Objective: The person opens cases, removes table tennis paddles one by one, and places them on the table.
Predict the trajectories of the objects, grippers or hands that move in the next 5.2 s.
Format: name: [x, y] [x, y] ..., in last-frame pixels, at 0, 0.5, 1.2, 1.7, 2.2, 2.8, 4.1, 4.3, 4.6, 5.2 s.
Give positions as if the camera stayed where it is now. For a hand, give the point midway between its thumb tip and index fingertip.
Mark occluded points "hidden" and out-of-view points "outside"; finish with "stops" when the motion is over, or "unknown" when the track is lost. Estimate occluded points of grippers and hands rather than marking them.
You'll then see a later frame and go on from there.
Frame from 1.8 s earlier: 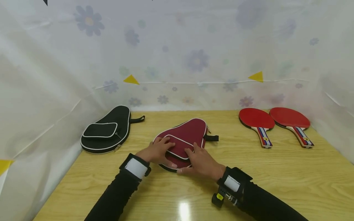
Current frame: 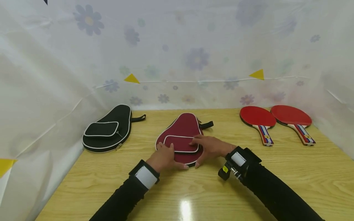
maroon paddle case with white piping: [181, 138] [181, 137] [181, 137] [182, 137] [181, 133] [181, 129] [174, 130] [171, 130] [164, 129] [154, 129]
left hand: [181, 156] [182, 156] [180, 159] [180, 158] [180, 153] [179, 148] [176, 146] [173, 146] [166, 145] [155, 145]
right hand: [194, 156] [196, 155] [193, 157] [191, 157] [190, 151] [188, 145] [198, 142] [198, 142] [198, 143] [201, 142]

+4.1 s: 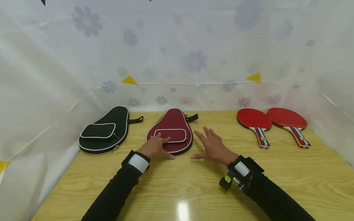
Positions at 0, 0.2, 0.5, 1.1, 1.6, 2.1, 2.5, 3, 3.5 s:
maroon paddle case with white piping: [171, 131] [168, 131] [162, 131] [152, 130] stops
black paddle case with white piping: [107, 130] [107, 130] [107, 130] [107, 130] [107, 130] [107, 130] [107, 129] [105, 127] [124, 114]
left hand: [174, 148] [170, 147] [163, 147] [153, 146] [149, 143] unknown

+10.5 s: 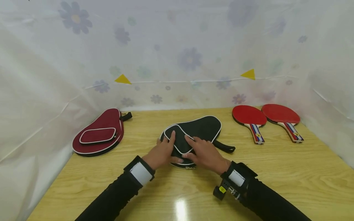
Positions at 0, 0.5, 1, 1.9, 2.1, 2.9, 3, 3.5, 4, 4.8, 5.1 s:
left hand: [180, 146] [177, 142] [175, 138] [167, 150] [171, 162] [168, 159] [168, 159] [165, 157] stops
right hand: [186, 146] [184, 145] [181, 141] [180, 137] [181, 135] [178, 136] [178, 136] [178, 135] [178, 138] [183, 139] [185, 139]

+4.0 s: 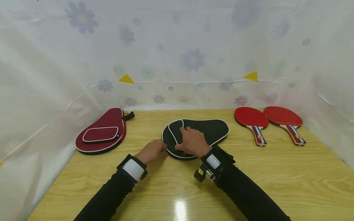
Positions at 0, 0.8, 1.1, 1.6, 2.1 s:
right hand: [180, 138] [185, 139] [187, 140] [191, 141] [195, 140]

